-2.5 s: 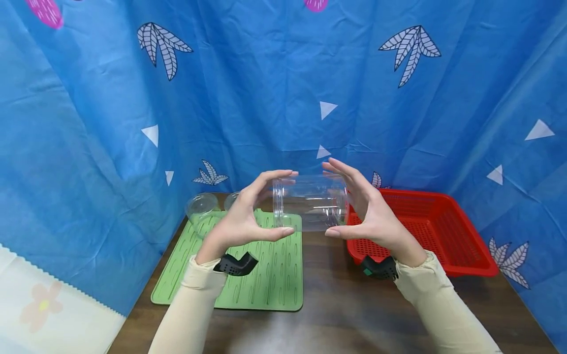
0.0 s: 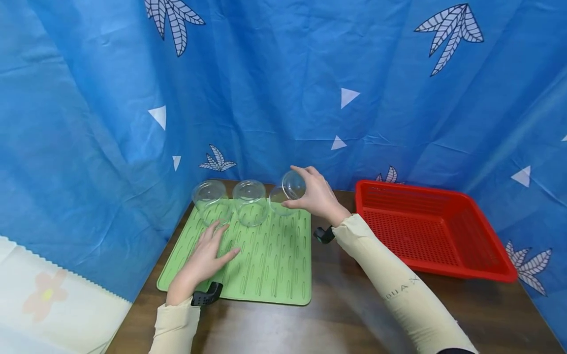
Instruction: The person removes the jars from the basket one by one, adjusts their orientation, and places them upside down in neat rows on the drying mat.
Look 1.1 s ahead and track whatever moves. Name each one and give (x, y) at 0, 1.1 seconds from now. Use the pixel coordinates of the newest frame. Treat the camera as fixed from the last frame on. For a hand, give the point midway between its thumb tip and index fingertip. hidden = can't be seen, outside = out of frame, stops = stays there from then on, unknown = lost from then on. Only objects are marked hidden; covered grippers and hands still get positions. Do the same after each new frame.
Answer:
clear plastic jar: (288, 193) (285, 204)
left hand: (231, 238) (207, 263)

